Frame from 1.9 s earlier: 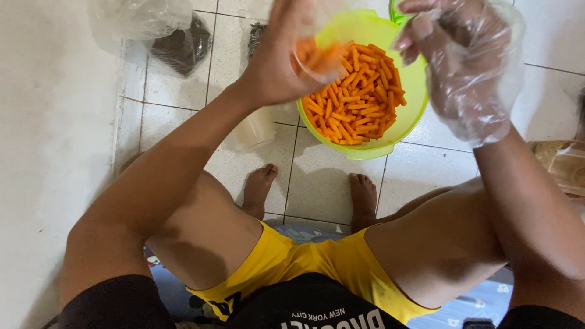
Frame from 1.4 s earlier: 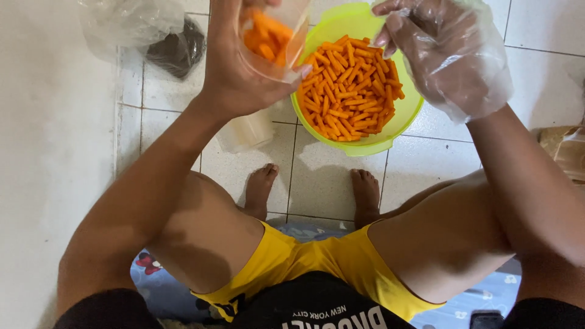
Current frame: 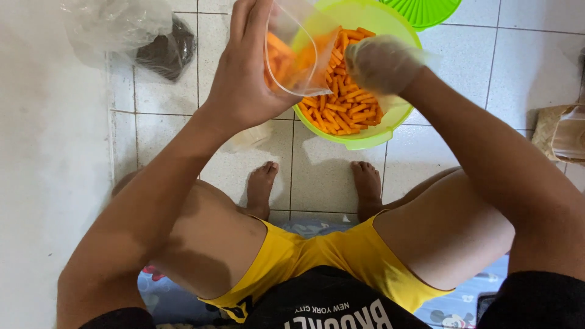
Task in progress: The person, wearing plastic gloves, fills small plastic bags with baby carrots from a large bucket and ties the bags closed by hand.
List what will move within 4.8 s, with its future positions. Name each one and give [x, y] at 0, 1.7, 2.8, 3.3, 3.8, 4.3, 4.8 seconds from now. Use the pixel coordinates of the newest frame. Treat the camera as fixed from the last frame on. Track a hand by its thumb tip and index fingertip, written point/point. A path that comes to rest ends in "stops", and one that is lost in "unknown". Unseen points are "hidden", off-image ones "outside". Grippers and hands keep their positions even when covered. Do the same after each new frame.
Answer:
clear plastic bag of orange sticks: [294, 57] [286, 75] [275, 67] [273, 68] [271, 73] [274, 74] [284, 67]
left hand: [314, 86]/outside [345, 109]/[315, 13] [332, 104]/[313, 17] [322, 97]/[305, 22] [320, 94]/[302, 21] [326, 95]/[302, 21] [344, 97]/[318, 14]
right hand: [352, 62]/[364, 59] [346, 41]/[344, 49] [314, 87]/[323, 87] [340, 78]/[325, 72] [307, 90]/[307, 85] [316, 90]/[320, 83] [321, 96]/[318, 84]

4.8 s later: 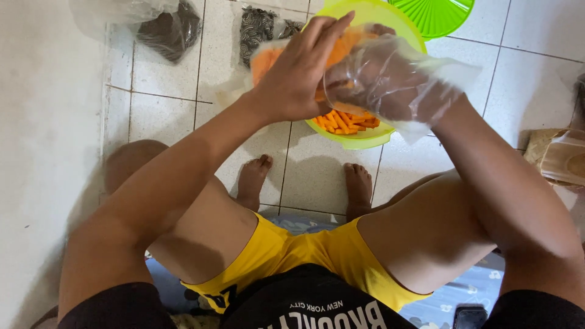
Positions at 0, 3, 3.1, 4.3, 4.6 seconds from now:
clear plastic bag of orange sticks: [306, 62] [319, 78] [319, 77] [300, 36] [315, 41]
left hand: [360, 100]/[348, 15] [357, 116]/[351, 15] [362, 113]/[351, 13] [319, 52]/outside [336, 63]/outside
right hand: [340, 96]/[337, 84] [380, 46]/[383, 53] [361, 70]/[369, 83] [361, 39]/[372, 51] [374, 59]/[364, 32]

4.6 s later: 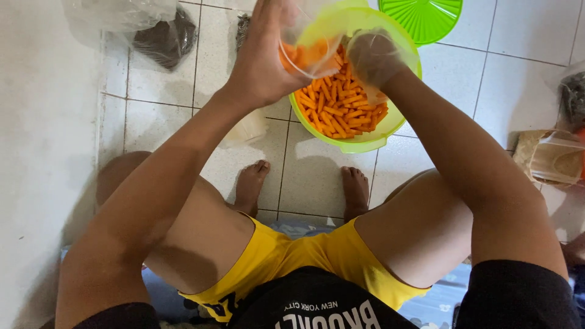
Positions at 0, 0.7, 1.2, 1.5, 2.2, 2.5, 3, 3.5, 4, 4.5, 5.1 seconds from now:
clear plastic bag of orange sticks: [306, 48] [311, 57] [314, 62] [304, 73] [296, 72] [294, 76] [293, 76] [288, 74] [309, 45] [264, 11] [294, 37]
handful of orange sticks: hidden [362, 42] [349, 54] hidden hidden hidden hidden hidden hidden hidden hidden
left hand: [328, 68]/outside [331, 88]/[308, 0] [345, 99]/[327, 20] [342, 103]/[330, 30] [338, 100]/[335, 27] [345, 116]/[336, 32] [346, 111]/[337, 37] [343, 109]/[335, 36] [333, 60]/outside [301, 16]/outside [318, 67]/outside
right hand: [365, 63]/[354, 36] [367, 40]/[376, 39] [353, 58]/[362, 57] [383, 32]/[364, 31] [338, 60]/[358, 70] [357, 60]/[339, 63] [345, 84]/[333, 63] [357, 73]/[338, 59] [351, 28]/[353, 24] [346, 43]/[351, 37] [357, 52]/[349, 51]

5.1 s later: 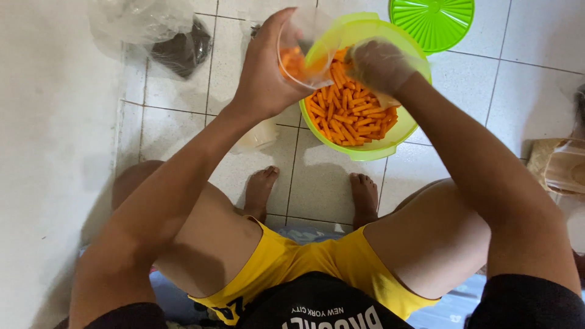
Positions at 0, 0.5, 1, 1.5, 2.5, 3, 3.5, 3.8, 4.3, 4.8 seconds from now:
clear plastic bag of orange sticks: [302, 55] [313, 63] [323, 70] [317, 72] [307, 77] [318, 65] [312, 61] [311, 63] stops
handful of orange sticks: hidden [383, 46] [356, 66] hidden hidden hidden hidden hidden hidden hidden
left hand: [326, 82]/[295, 12] [328, 85]/[308, 19] [346, 104]/[330, 25] [343, 107]/[331, 30] [336, 106]/[330, 37] [349, 85]/[316, 17] [326, 81]/[300, 20] [315, 84]/[302, 26] [314, 87]/[305, 28] [325, 91]/[309, 23]
right hand: [366, 65]/[357, 64] [378, 50]/[375, 37] [347, 66]/[362, 60] [338, 72]/[352, 67] [349, 68]/[346, 74] [352, 37]/[356, 41] [357, 97]/[350, 91] [353, 94]/[364, 88] [351, 91]/[366, 91] [358, 105]/[386, 107]

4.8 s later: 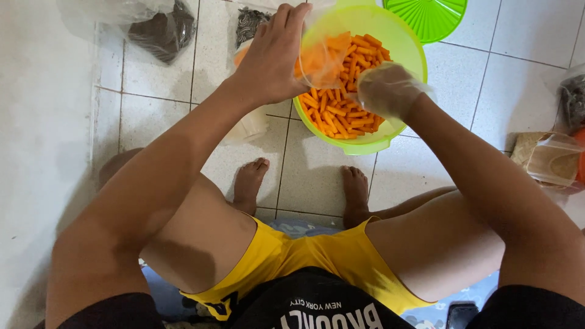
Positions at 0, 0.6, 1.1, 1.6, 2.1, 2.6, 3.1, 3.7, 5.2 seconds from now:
left hand: [322, 79]/[308, 6] [315, 81]/[316, 4] [337, 85]/[318, 9] [344, 86]/[318, 11] [317, 82]/[318, 7] [326, 84]/[317, 9] [310, 83]/[317, 13] [340, 81]/[323, 5] [319, 61]/outside
right hand: [353, 95]/[380, 99] [373, 99]/[361, 92] [357, 78]/[379, 95] [384, 27]/[394, 61] [401, 34]/[397, 36] [355, 40]/[366, 53] [352, 52]/[363, 45] [361, 25]/[323, 13] [374, 77]/[387, 84]

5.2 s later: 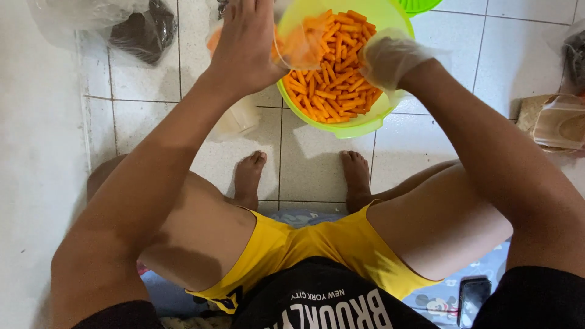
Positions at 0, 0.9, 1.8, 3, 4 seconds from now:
left hand: [299, 52]/outside [313, 62]/outside [313, 65]/outside [299, 71]/outside [304, 69]/outside
right hand: [363, 60]/[378, 67] [362, 57]/[377, 62] [353, 50]/[355, 49] [341, 75]/[348, 64] [325, 59]/[346, 76]

